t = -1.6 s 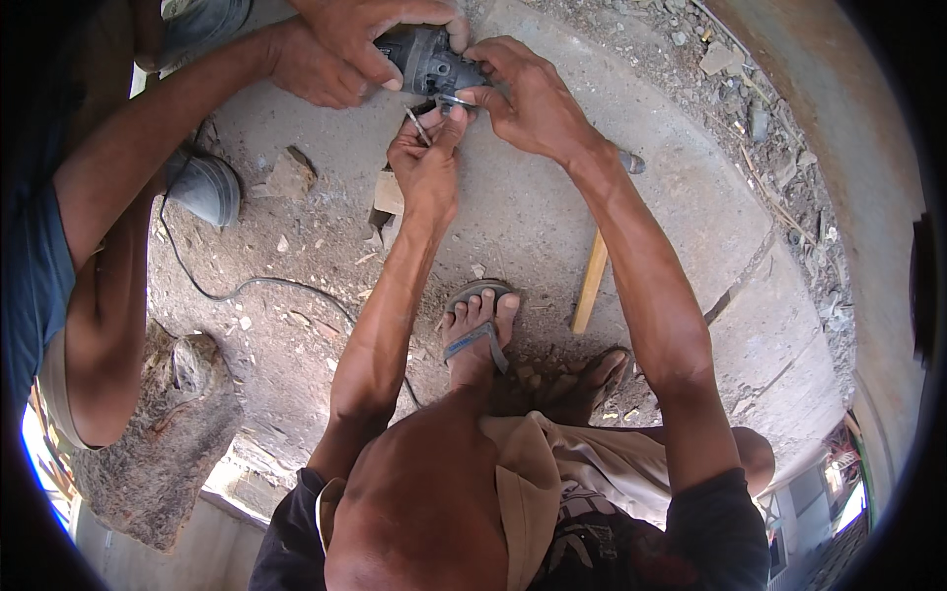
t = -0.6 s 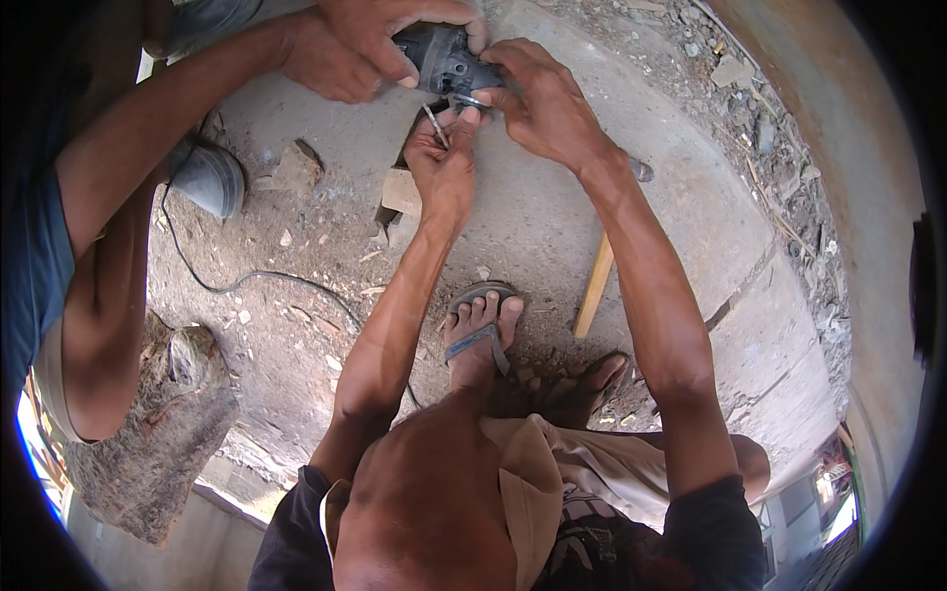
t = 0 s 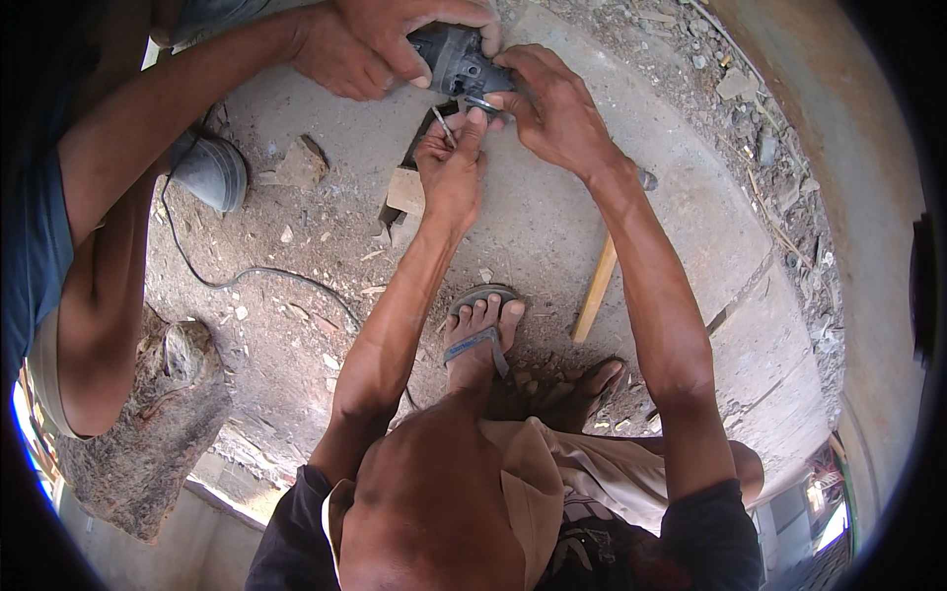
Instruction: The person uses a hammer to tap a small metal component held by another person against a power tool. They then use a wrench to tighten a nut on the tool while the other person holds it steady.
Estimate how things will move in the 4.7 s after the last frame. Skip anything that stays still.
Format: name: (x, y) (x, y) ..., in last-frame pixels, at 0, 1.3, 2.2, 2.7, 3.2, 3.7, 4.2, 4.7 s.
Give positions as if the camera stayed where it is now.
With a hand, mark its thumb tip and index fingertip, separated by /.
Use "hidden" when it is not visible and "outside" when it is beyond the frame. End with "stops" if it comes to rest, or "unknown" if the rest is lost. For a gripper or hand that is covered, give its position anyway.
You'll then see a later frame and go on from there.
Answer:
hammer with wooden handle: (607, 263) (607, 263) (607, 263) (607, 263) (613, 234) (628, 235) (636, 237) (649, 229)
long metal nail: (444, 127) (438, 128) (442, 130) (446, 133) (455, 128) (444, 141) (434, 126) (422, 109)
left hand: (477, 111)/(486, 113) (466, 113)/(476, 115) (474, 115)/(477, 110) (480, 113)/(482, 113) (490, 111)/(488, 114) (461, 130)/(470, 127) (432, 136)/(437, 121) (430, 113)/(439, 102)
right hand: (503, 97)/(502, 59) (495, 103)/(495, 63) (493, 95)/(494, 60) (514, 101)/(535, 66) (592, 214)/(623, 217) (620, 231)/(641, 218) (635, 225)/(650, 220) (652, 227)/(662, 210)

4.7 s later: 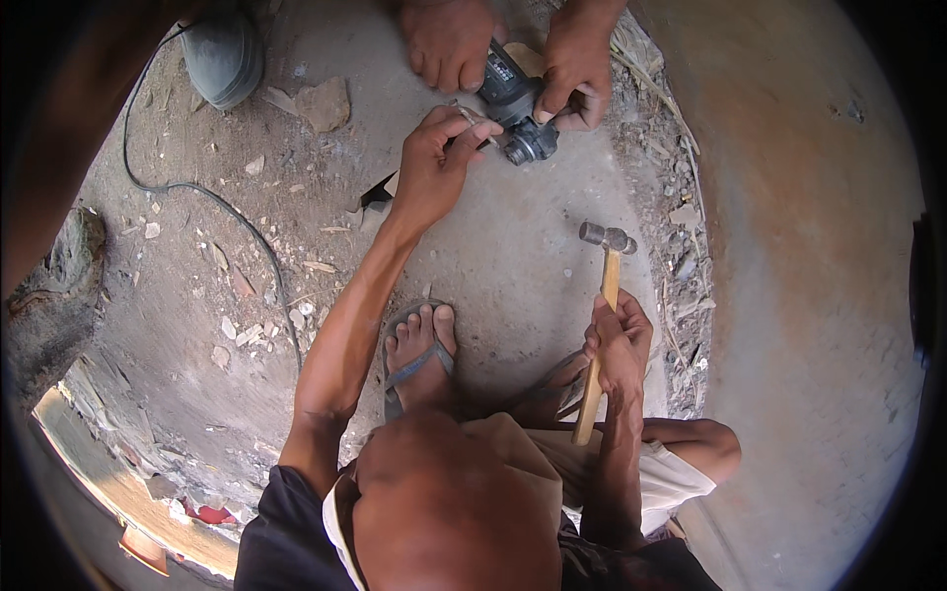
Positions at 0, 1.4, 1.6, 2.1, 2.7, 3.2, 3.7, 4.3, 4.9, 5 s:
hammer with wooden handle: (610, 295) (574, 110) (570, 100) (564, 90) (591, 65) (588, 63) (579, 96) (591, 88) (586, 79) (574, 94)
long metal nail: (476, 124) (504, 123) (508, 119) (505, 117) (508, 119) (506, 121) (515, 122) stops
left hand: (484, 132)/(491, 127) (513, 130)/(506, 130) (515, 128)/(511, 130) (509, 127)/(512, 128) (514, 129)/(502, 130) (515, 131)/(501, 131) (516, 131)/(510, 127) (518, 131)/(514, 125) stops
right hand: (597, 297)/(603, 287) (582, 161)/(614, 183) (579, 145)/(611, 162) (567, 137)/(603, 149) (575, 125)/(610, 145) (579, 120)/(615, 137) (583, 141)/(622, 155) (588, 142)/(628, 162) (586, 136)/(622, 155) (583, 136)/(621, 156)

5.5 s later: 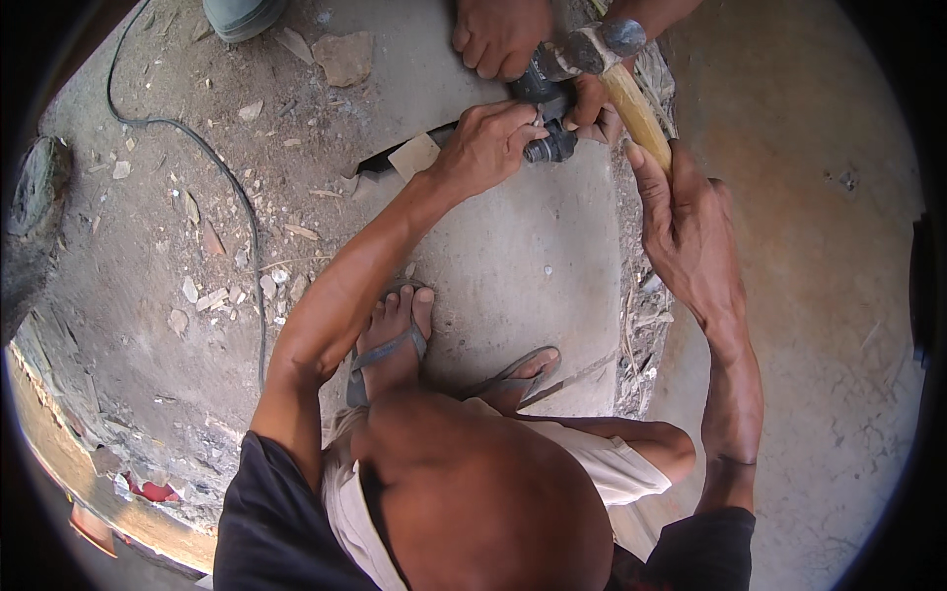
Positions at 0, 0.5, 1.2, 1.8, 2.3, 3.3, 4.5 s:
hammer with wooden handle: (629, 100) (612, 117) (631, 121) (633, 128) (625, 138) (821, 191) (829, 179)
right hand: (632, 157)/(656, 188) (631, 165)/(654, 190) (633, 177)/(656, 197) (636, 186)/(656, 209) (645, 186)/(661, 207) (712, 200)/(702, 200) (711, 184)/(700, 199)

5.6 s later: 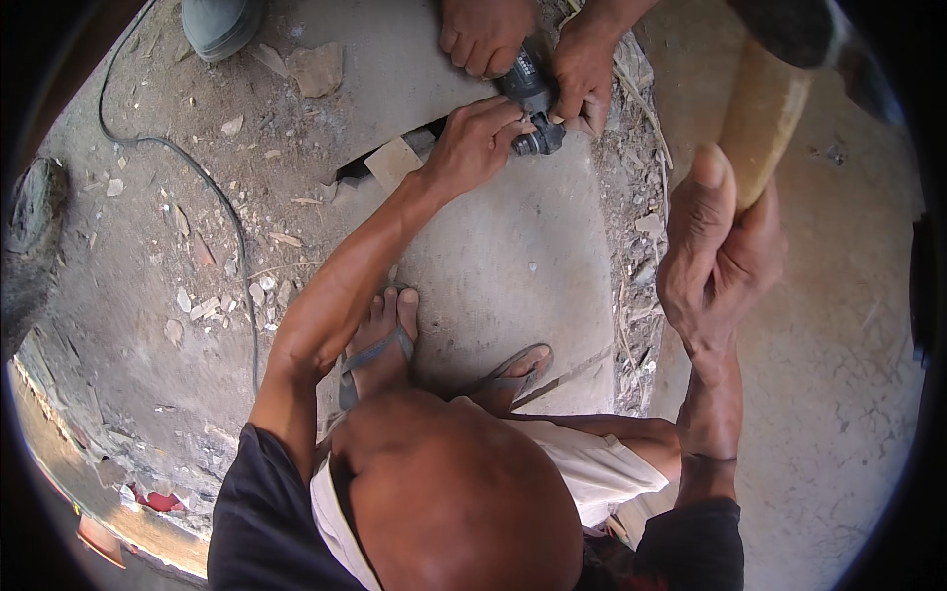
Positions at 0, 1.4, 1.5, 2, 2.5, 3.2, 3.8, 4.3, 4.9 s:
hammer with wooden handle: (767, 103) (597, 124) (608, 121) (613, 139) (584, 139) (621, 136) (616, 128) (603, 129) (601, 142)
long metal nail: (525, 118) (529, 123) (529, 121) (535, 132) (538, 128) (535, 134) (537, 125) (533, 125) (542, 128)
right hand: (664, 160)/(670, 167) (610, 183)/(632, 198) (610, 180)/(634, 199) (615, 177)/(635, 194) (629, 165)/(645, 181) (621, 175)/(642, 196) (621, 179)/(643, 200) (618, 178)/(639, 195) (614, 189)/(637, 203)

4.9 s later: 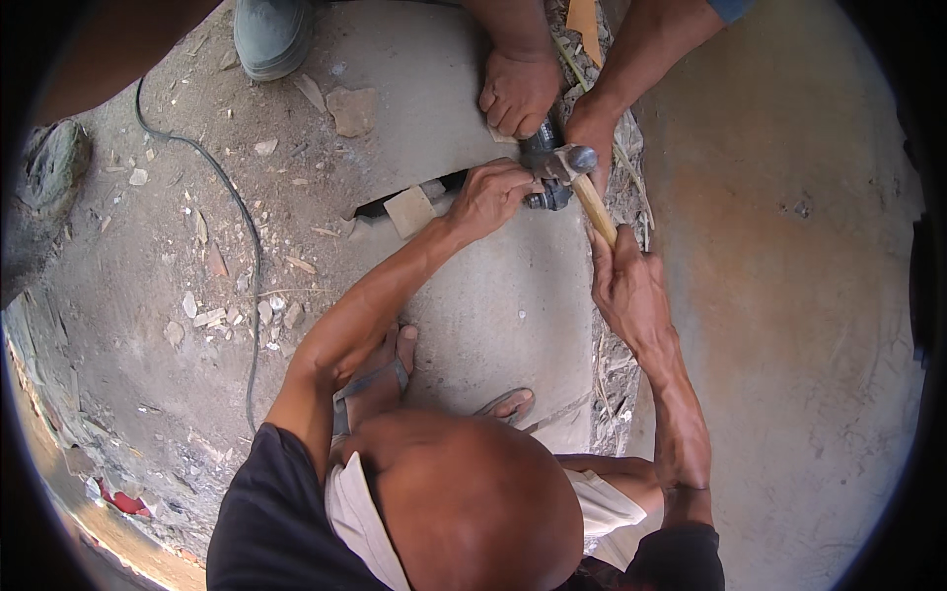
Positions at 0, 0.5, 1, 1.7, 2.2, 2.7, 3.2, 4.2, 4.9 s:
hammer with wooden handle: (589, 199) (586, 192) (637, 195) (599, 200) (606, 276) (560, 305) (569, 306) stops
long metal nail: (536, 182) (538, 173) (538, 176) (539, 181) (487, 168) (495, 200) (492, 215) (470, 206) (477, 208)
round metal grinder flange nut: (537, 199) (537, 199) (537, 199) (537, 199) (537, 199) (537, 199) (537, 199) (559, 202) (552, 203)
left hand: (528, 183)/(536, 181) (530, 176)/(538, 174) (531, 177)/(538, 176) (530, 176)/(536, 175) (498, 162)/(506, 163) (534, 210)/(512, 199) (530, 224)/(516, 209) (503, 209)/(494, 207) (504, 202)/(497, 198)
right hand: (597, 239)/(615, 251) (604, 227)/(620, 243) (634, 224)/(643, 235) (597, 232)/(614, 248) (599, 294)/(602, 318) (556, 323)/(568, 323) (666, 326)/(669, 317) (520, 209)/(503, 207) (518, 221)/(510, 211)

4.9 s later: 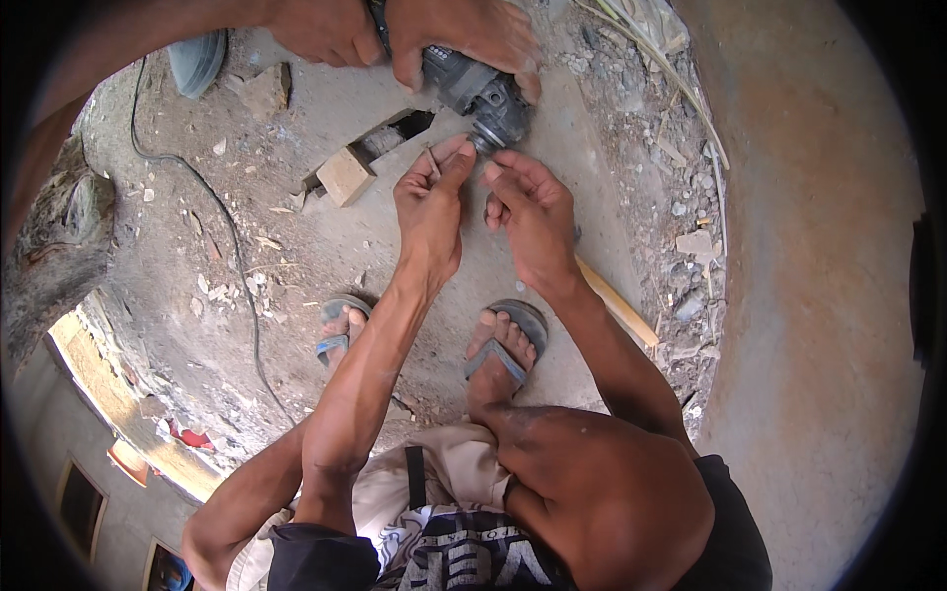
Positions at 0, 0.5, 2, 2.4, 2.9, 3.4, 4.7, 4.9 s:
long metal nail: (434, 161) (433, 159) (457, 163) (484, 168) (486, 170) (470, 168) (461, 169) (459, 172)
round metal grinder flange nut: (484, 142) (485, 140) (494, 135) (504, 134) (509, 134) (500, 136) (493, 139) (490, 138)
left hand: (466, 147)/(469, 143) (473, 149)/(473, 140) (491, 150)/(492, 144) (509, 156)/(501, 137) (501, 155)/(506, 147) (491, 146)/(502, 144) (490, 149)/(496, 145) (487, 147)/(491, 144)
right hand: (492, 171)/(492, 157) (496, 156)/(495, 154) (526, 153)/(521, 148) (542, 140)/(540, 154) (545, 134)/(543, 160) (544, 136)/(541, 161) (523, 137)/(560, 117) (518, 139)/(545, 119)

